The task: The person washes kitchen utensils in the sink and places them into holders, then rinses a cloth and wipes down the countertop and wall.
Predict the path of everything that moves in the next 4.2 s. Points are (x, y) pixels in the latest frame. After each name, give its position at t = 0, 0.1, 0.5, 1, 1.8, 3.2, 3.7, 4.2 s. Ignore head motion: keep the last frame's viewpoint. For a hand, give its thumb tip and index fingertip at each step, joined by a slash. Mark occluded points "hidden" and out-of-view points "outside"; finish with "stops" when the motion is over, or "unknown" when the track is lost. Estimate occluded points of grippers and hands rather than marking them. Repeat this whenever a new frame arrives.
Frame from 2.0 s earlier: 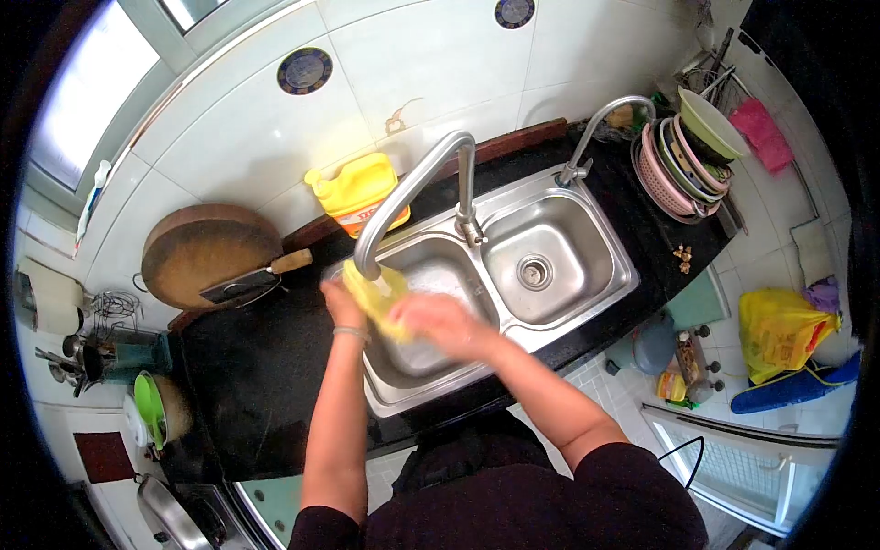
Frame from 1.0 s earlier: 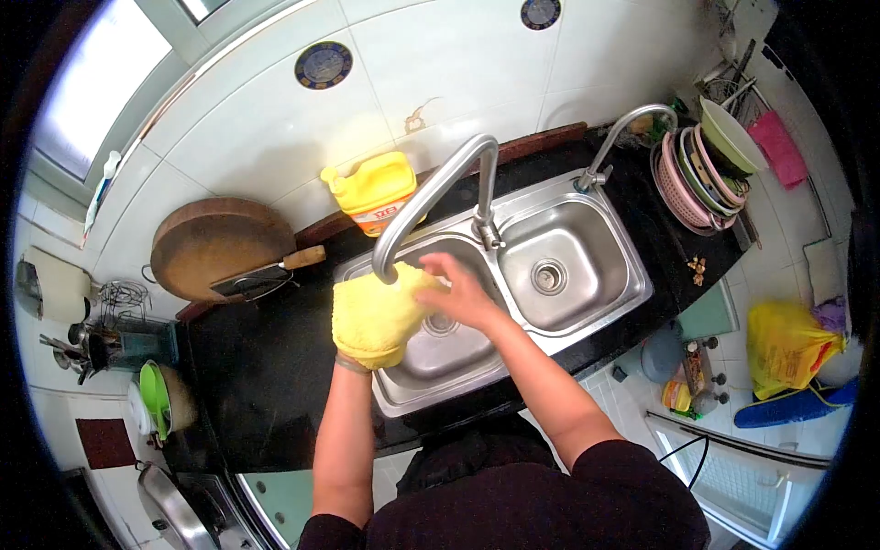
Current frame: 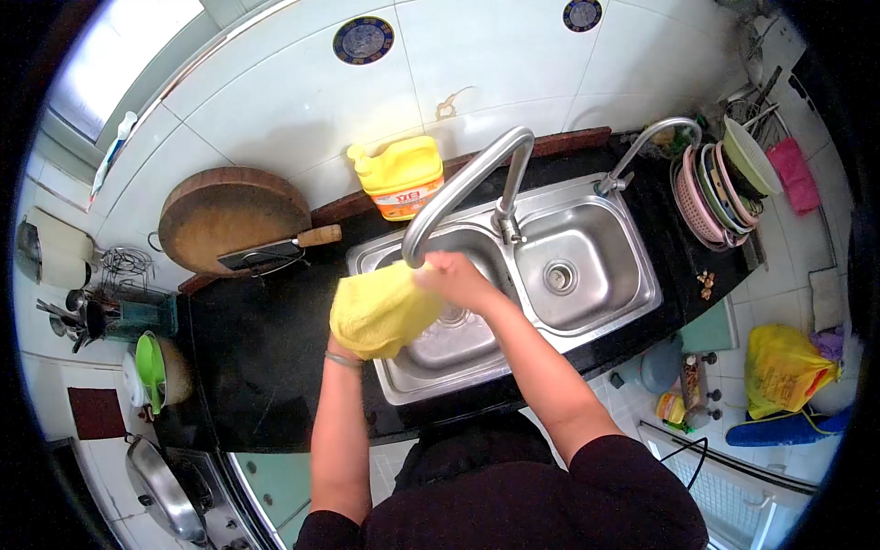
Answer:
yellow cloth: (381, 311) (384, 305) (412, 318) (441, 304) (423, 265) hidden (415, 273) (433, 288)
left hand: (379, 304)/(390, 281) (366, 301)/(381, 293) (388, 285)/(423, 292) (445, 316)/(471, 303) (434, 279)/(401, 261) (440, 284)/(420, 273) (433, 273)/(425, 280) (447, 297)/(449, 300)
right hand: (414, 280)/(411, 274) (411, 275)/(404, 265) (412, 344)/(399, 335) (429, 279)/(397, 268) (420, 224)/(416, 224) (407, 245)/(409, 257) (412, 247)/(411, 216) (398, 256)/(391, 269)

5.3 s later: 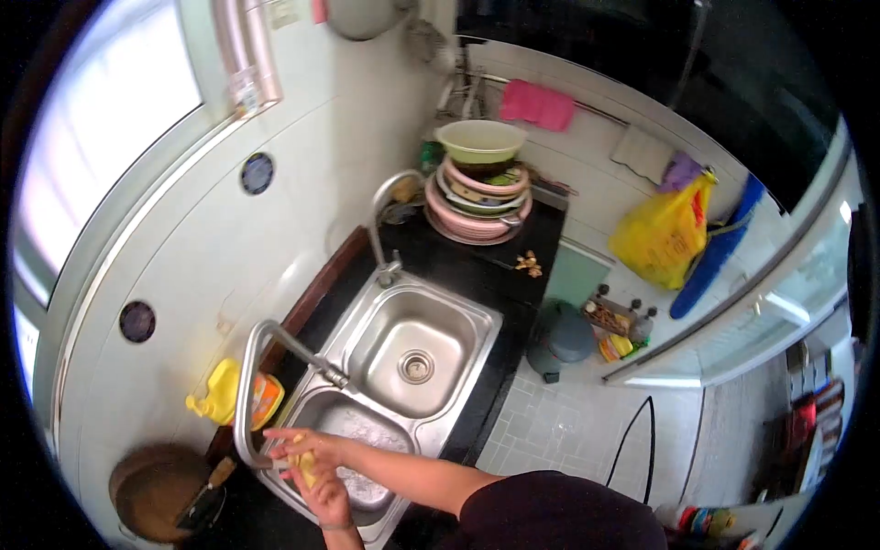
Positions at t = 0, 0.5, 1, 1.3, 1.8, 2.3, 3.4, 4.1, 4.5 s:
yellow cloth: (305, 465) (301, 467) (297, 470) (295, 457) (293, 436) (291, 416) (333, 475) (347, 472) (362, 491)
left hand: (292, 468)/(311, 454) (315, 458)/(307, 455) (284, 469)/(304, 462) (318, 477)/(314, 475) (332, 465)/(316, 463) (295, 416)/(295, 412) (346, 484)/(330, 487) (349, 490)/(342, 481) (317, 498)/(325, 496)
right hand: (283, 444)/(264, 432) (260, 439)/(272, 449) (278, 458)/(256, 442) (251, 451)/(261, 467) (298, 445)/(306, 451) (358, 440)/(356, 428) (323, 449)/(327, 435) (348, 487)/(329, 467) (401, 477)/(378, 470)

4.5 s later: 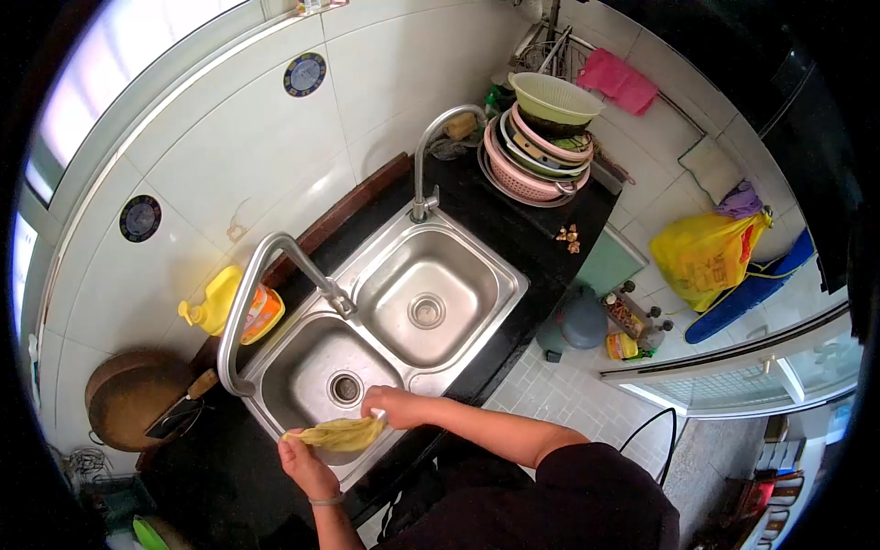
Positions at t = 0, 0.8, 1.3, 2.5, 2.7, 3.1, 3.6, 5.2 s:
yellow cloth: (341, 434) (448, 393) (534, 242) (594, 192) (588, 196) (612, 211) hidden (570, 163)
stack of colanders and bowls: (542, 139) (542, 139) (542, 139) (546, 134) (544, 134) (562, 138) (509, 278) hidden
left hand: (292, 434)/(301, 433) (319, 448)/(315, 449) (409, 384)/(407, 385) (505, 183)/(496, 182) (509, 181)/(499, 176) (521, 194)/(511, 183) (449, 374)/(437, 368) (415, 373)/(407, 375)
right hand: (384, 427)/(363, 415) (470, 359)/(456, 361) (523, 270)/(521, 253) (595, 151)/(589, 157) (585, 152)/(571, 159) (600, 179)/(595, 177) (564, 309)/(551, 296) (565, 179)/(566, 152)

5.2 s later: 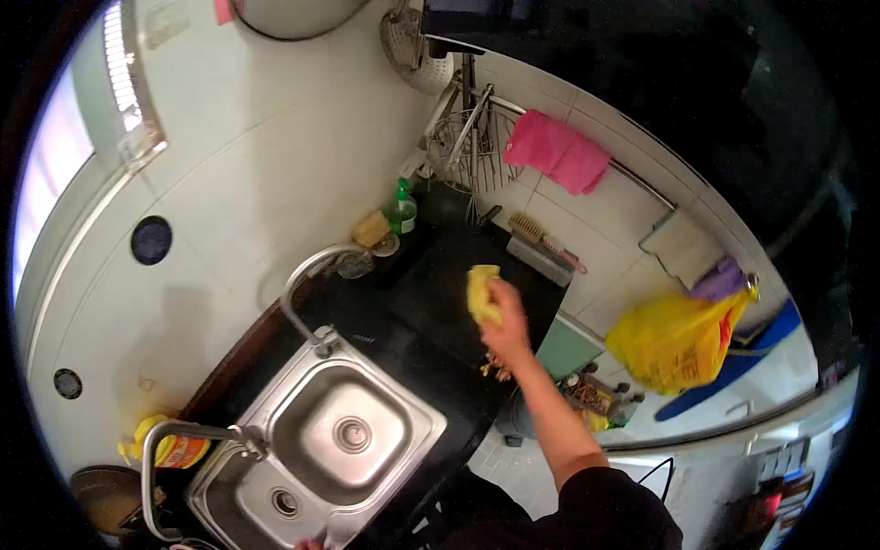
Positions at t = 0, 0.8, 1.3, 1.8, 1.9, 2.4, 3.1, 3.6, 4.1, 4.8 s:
yellow cloth: (481, 293) (497, 259) (515, 267) (616, 286) (628, 252) (526, 190) (468, 324) (466, 330) (437, 277) (432, 298)
green soap bottle: (403, 209) (403, 209) (403, 209) (403, 209) (403, 209) (403, 209) (403, 200) (382, 217) (322, 272) (322, 274)
tan sponge: (370, 230) (370, 230) (370, 230) (370, 230) (370, 230) (370, 230) (370, 230) (348, 247) (292, 311) (290, 317)
steel wool scourer in a holder: (353, 263) (353, 263) (353, 263) (353, 263) (353, 263) (353, 263) (353, 263) (332, 280) (264, 350) (258, 351)
round metal sink strainer: (385, 245) (385, 245) (385, 245) (385, 245) (385, 245) (385, 245) (385, 245) (361, 268) (345, 283) (321, 307)
dark green plastic jug: (444, 209) (444, 209) (444, 209) (444, 209) (444, 209) (444, 209) (444, 209) (444, 209) (444, 209) (397, 270)
left hand: (324, 520)/(322, 516) (451, 305)/(421, 284) (451, 303)/(421, 282) (450, 302)/(419, 283) (450, 304)/(419, 283) (448, 304)/(418, 283) (411, 213)/(395, 200) (385, 216)/(373, 208) (327, 263)/(306, 259) (368, 275)/(382, 270)
right hand: (476, 314)/(474, 281) (483, 237)/(486, 238) (521, 265)/(519, 263) (628, 290)/(634, 281) (633, 259)/(638, 246) (542, 207)/(528, 197) (476, 298)/(474, 283) (468, 309)/(465, 288) (444, 236)/(436, 239) (437, 263)/(429, 267)

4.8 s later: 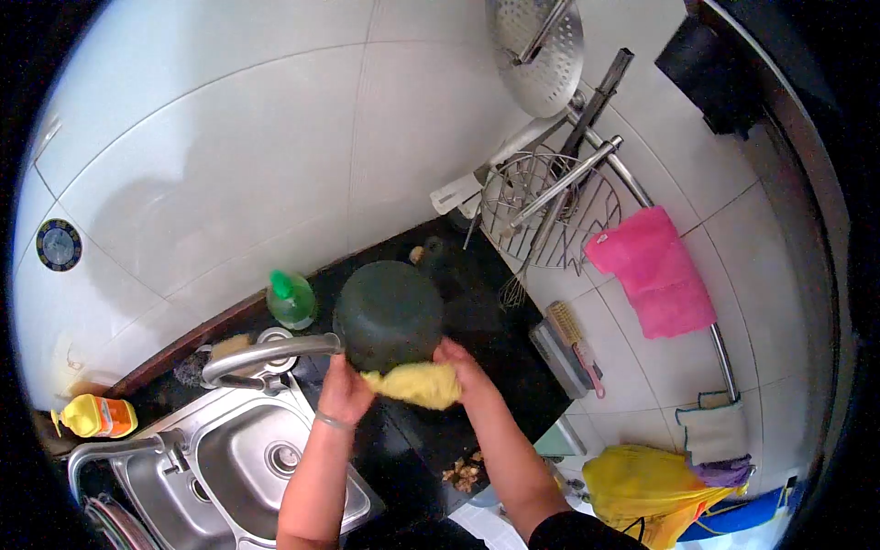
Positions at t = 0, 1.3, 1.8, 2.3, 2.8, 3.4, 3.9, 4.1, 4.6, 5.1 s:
yellow cloth: (417, 385) (412, 374) (401, 361) (441, 274) (456, 268) (410, 402) (467, 287) (463, 219) (455, 269) (418, 254)
dark green plastic jug: (389, 316) (367, 480) (356, 482) (356, 487) (349, 482) (403, 479) (385, 476) (394, 483) (386, 480) (384, 484)
dark grey grinder: (435, 252) (435, 252) (435, 252) hidden hidden (346, 364) (357, 352) (353, 340) (357, 339) (375, 346)
left hand: (341, 342)/(363, 335) (322, 425)/(329, 428) (311, 427)/(317, 430) (310, 435)/(317, 438) (301, 430)/(309, 433) (377, 431)/(359, 392) (356, 416)/(347, 399) (389, 426)/(360, 383) (380, 420)/(351, 393) (379, 424)/(353, 398)
right hand: (441, 344)/(429, 340) (416, 260)/(411, 246) (400, 373)/(388, 348) (430, 254)/(445, 257) (454, 217)/(470, 207) (393, 402)/(362, 363) (457, 240)/(467, 217) (437, 234)/(446, 214) (462, 222)/(462, 207) (420, 231)/(416, 219)

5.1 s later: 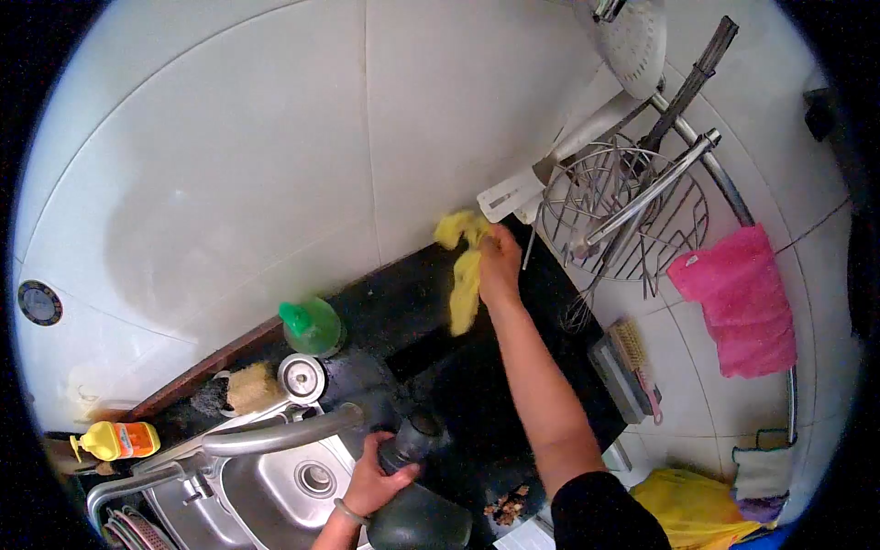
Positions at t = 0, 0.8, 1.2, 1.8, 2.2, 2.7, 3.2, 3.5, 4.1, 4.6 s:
yellow cloth: (465, 268) (460, 268) (375, 303) (454, 302) (371, 338) (351, 410) (396, 406) (366, 489) (416, 522) outside
dark green plastic jug: (419, 522) (418, 528) outside outside outside outside outside outside outside outside
dark grey grinder: (411, 440) (404, 453) (350, 500) (301, 521) (301, 533) outside outside outside outside outside
left hand: (417, 469)/(388, 437) (414, 472)/(388, 441) (371, 513)/(350, 479) (325, 526)/(308, 492) (312, 533)/(298, 501) outside/(275, 520) outside/(253, 544) outside/(246, 547) outside outside
right hand: (466, 238)/(462, 224) (484, 233)/(493, 219) (370, 295)/(374, 277) (460, 321)/(461, 289) (388, 320)/(375, 299) (354, 436)/(355, 425) (416, 414)/(408, 395) (395, 490)/(381, 479) (417, 537)/(428, 523) outside

